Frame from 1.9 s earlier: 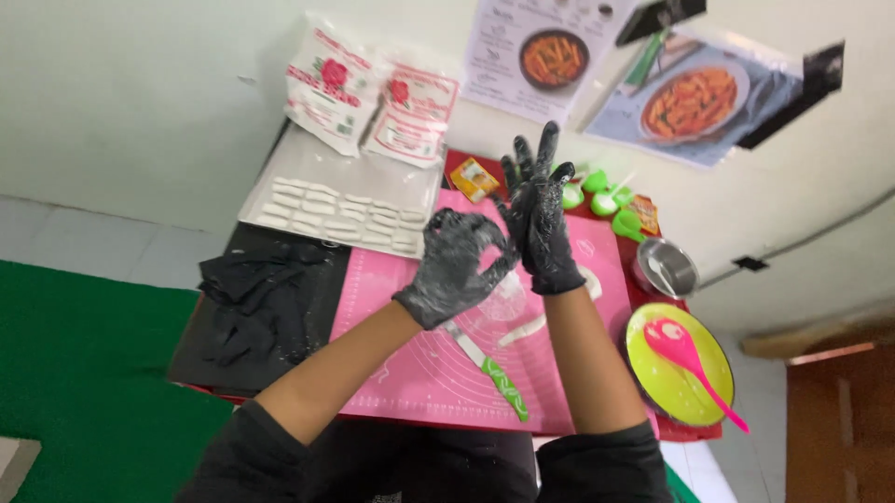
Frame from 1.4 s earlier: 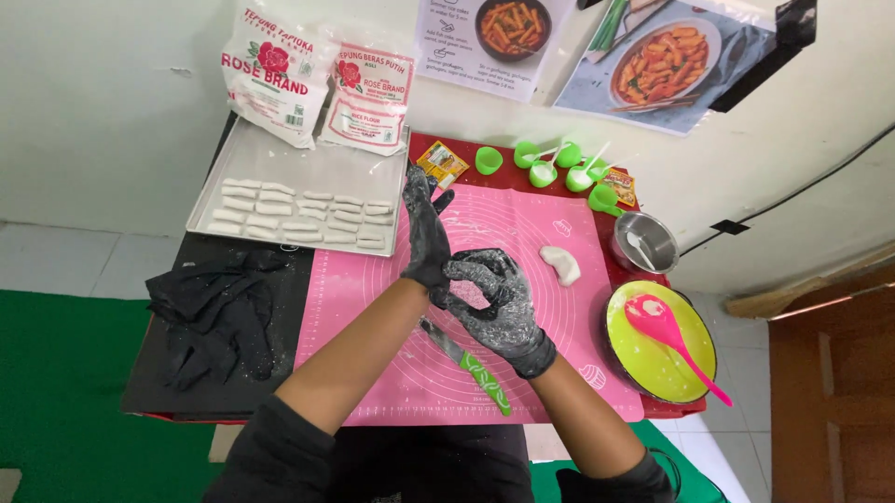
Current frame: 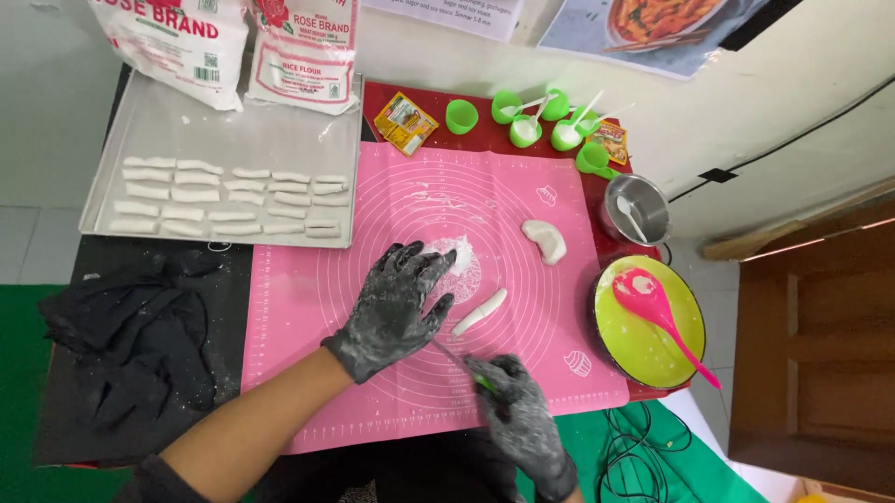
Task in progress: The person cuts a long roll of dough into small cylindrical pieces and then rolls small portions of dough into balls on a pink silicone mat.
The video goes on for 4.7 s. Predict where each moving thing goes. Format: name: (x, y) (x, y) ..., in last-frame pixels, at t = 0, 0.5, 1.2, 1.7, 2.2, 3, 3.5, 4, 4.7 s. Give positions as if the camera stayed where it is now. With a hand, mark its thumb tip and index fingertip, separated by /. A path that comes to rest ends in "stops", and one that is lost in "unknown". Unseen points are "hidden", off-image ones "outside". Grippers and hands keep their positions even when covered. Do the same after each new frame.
knife with green handle: (471, 372) (529, 362) (515, 352) (511, 350) (516, 354) (535, 364) (511, 374) (530, 365) (535, 366)
left hand: (448, 292)/(454, 252) (472, 353)/(478, 287) (467, 348)/(462, 274) (476, 361)/(475, 295) (476, 353)/(476, 300) (471, 345)/(469, 299) (458, 341)/(460, 315) (455, 342)/(457, 314) (464, 351)/(472, 303)
right hand: (479, 391)/(465, 360) (541, 386)/(532, 358) (526, 375)/(519, 345) (522, 378)/(514, 339) (523, 368)/(512, 341) (545, 382)/(538, 354) (520, 390)/(512, 363) (537, 382)/(531, 353) (546, 386)/(540, 359)

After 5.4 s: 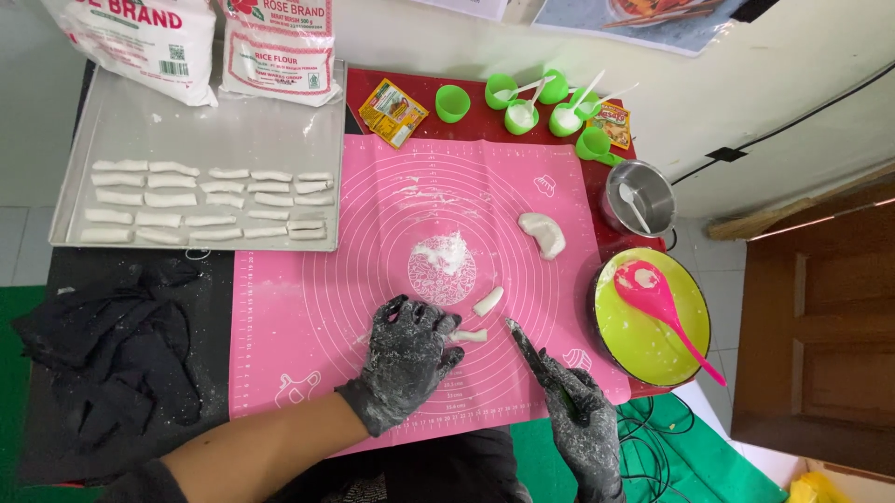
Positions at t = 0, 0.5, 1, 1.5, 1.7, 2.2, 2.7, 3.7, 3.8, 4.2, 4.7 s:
knife with green handle: (540, 367) (546, 366) (545, 364) (552, 350) (553, 333) stops
left hand: (460, 347)/(460, 319) (451, 331)/(447, 338) (458, 333)/(451, 339) (459, 340)/(458, 340) (454, 343)/(453, 339) (458, 351)/(444, 331) (460, 345)/(445, 348) (458, 346)/(453, 346) (458, 349)/(456, 344) (459, 349)/(457, 341) (465, 348)/(451, 347)
right hand: (547, 384)/(540, 359) (552, 382)/(547, 358) (552, 379)/(545, 355) (556, 366)/(558, 339) (557, 346)/(564, 313) (474, 353)/(469, 317) (473, 349)/(473, 330) (477, 352)/(473, 334) (477, 353)/(474, 335) (478, 352)/(472, 335) (481, 359)/(474, 343)

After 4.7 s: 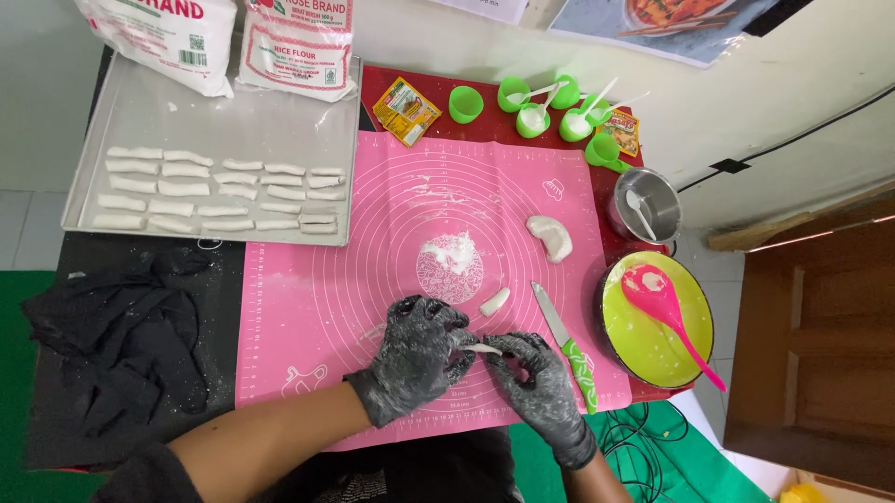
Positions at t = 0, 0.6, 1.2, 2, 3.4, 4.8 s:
small white dough stick: (482, 348) (492, 340) (377, 204) (307, 150) (329, 161) (329, 160)
left hand: (473, 346)/(459, 345) (463, 327)/(484, 321) (143, 176)/(141, 133) outside outside (370, 252)/(380, 207)
right hand: (488, 357)/(481, 342) (512, 348)/(505, 332) (392, 201)/(389, 191) (328, 141)/(325, 136) (357, 152)/(356, 155) (574, 368)/(586, 335)

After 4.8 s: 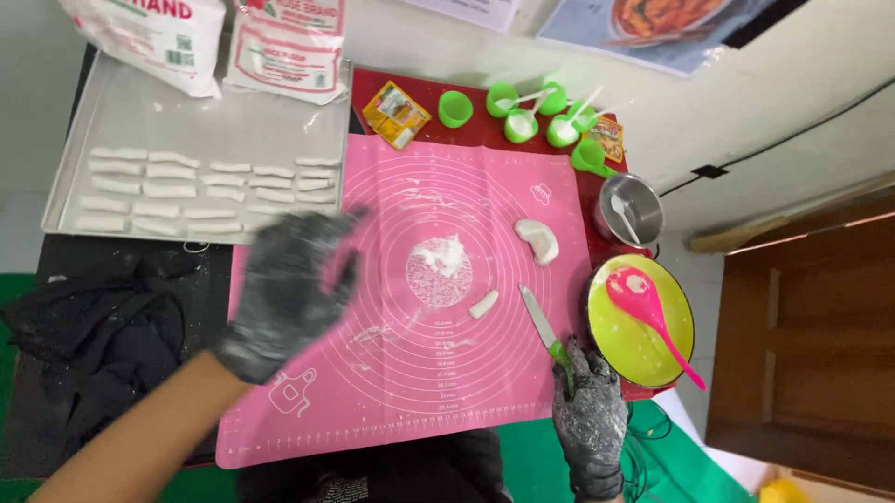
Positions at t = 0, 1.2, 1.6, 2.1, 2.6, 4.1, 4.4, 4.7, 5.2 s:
knife with green handle: (552, 345) (536, 352) (535, 358) (532, 366) (534, 367) (554, 373) (555, 361) (551, 350) (545, 338)
small white dough stick: (484, 305) (491, 304) (487, 302) (489, 303) (488, 304) (495, 304) (495, 302) (493, 300) (501, 294)
left hand: (358, 252)/(369, 207) (490, 335)/(500, 290) (489, 332)/(490, 286) (493, 337)/(484, 296) (487, 330)/(480, 296) (496, 315)/(500, 296) (493, 308)/(495, 301) (495, 308)/(496, 294) (510, 297)/(506, 289)
right hand: (559, 368)/(571, 336) (540, 381)/(549, 353) (540, 387)/(547, 355) (538, 392)/(541, 358) (541, 393)/(543, 361) (557, 396)/(558, 365) (553, 386)/(565, 356) (550, 378)/(565, 346) (538, 360)/(555, 327)

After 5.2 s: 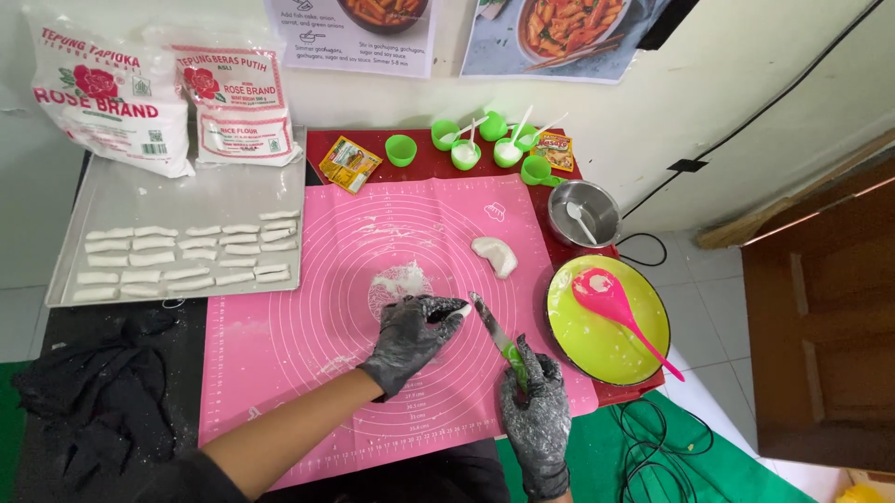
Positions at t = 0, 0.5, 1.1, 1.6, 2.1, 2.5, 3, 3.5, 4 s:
knife with green handle: (508, 349) hidden hidden hidden hidden (85, 479) stops
small white dough stick: (460, 313) (412, 333) (313, 330) (295, 323) (284, 318) (278, 309) (298, 309) (309, 316) (302, 316)
left hand: (463, 313)/(466, 308) (393, 324)/(420, 316) (295, 309)/(322, 319) (280, 300)/(300, 300) (261, 299)/(289, 301) (290, 319)/(265, 277) (311, 317)/(295, 296) (323, 321)/(310, 299) (319, 331)/(298, 293)
right hand: (511, 374)/(522, 338) (444, 336)/(438, 306) (312, 311)/(317, 294) (298, 312)/(302, 298) (290, 303)/(292, 293) (282, 292)/(281, 286) (287, 319)/(282, 289) (298, 319)/(289, 306) (301, 321)/(292, 311)

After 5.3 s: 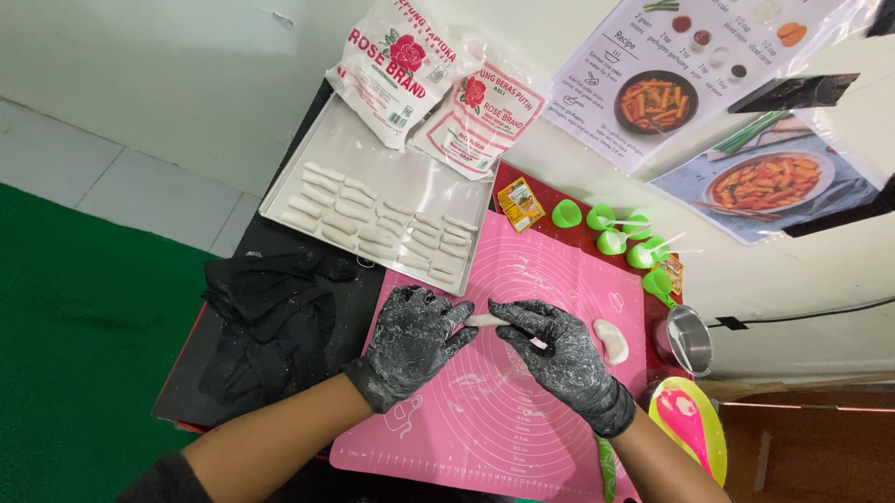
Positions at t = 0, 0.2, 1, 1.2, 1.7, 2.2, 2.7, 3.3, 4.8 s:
small white dough stick: (485, 320) (485, 319) (432, 195) (418, 188) (341, 147) (317, 148) (321, 151) (329, 158) (338, 162)
left hand: (476, 327)/(473, 305) (477, 328)/(472, 301) (485, 391)/(484, 344) (485, 396)/(487, 349) (487, 404)/(479, 368) (488, 384)/(471, 375) (488, 393)/(465, 374) (488, 392)/(465, 371) (456, 340)/(463, 308)
right hand: (502, 328)/(492, 311) (506, 328)/(494, 313) (444, 198)/(440, 183) (431, 192)/(425, 179) (347, 144)/(340, 134) (316, 133)/(309, 123) (324, 139)/(319, 128) (360, 165)/(339, 152) (601, 264)/(605, 238)

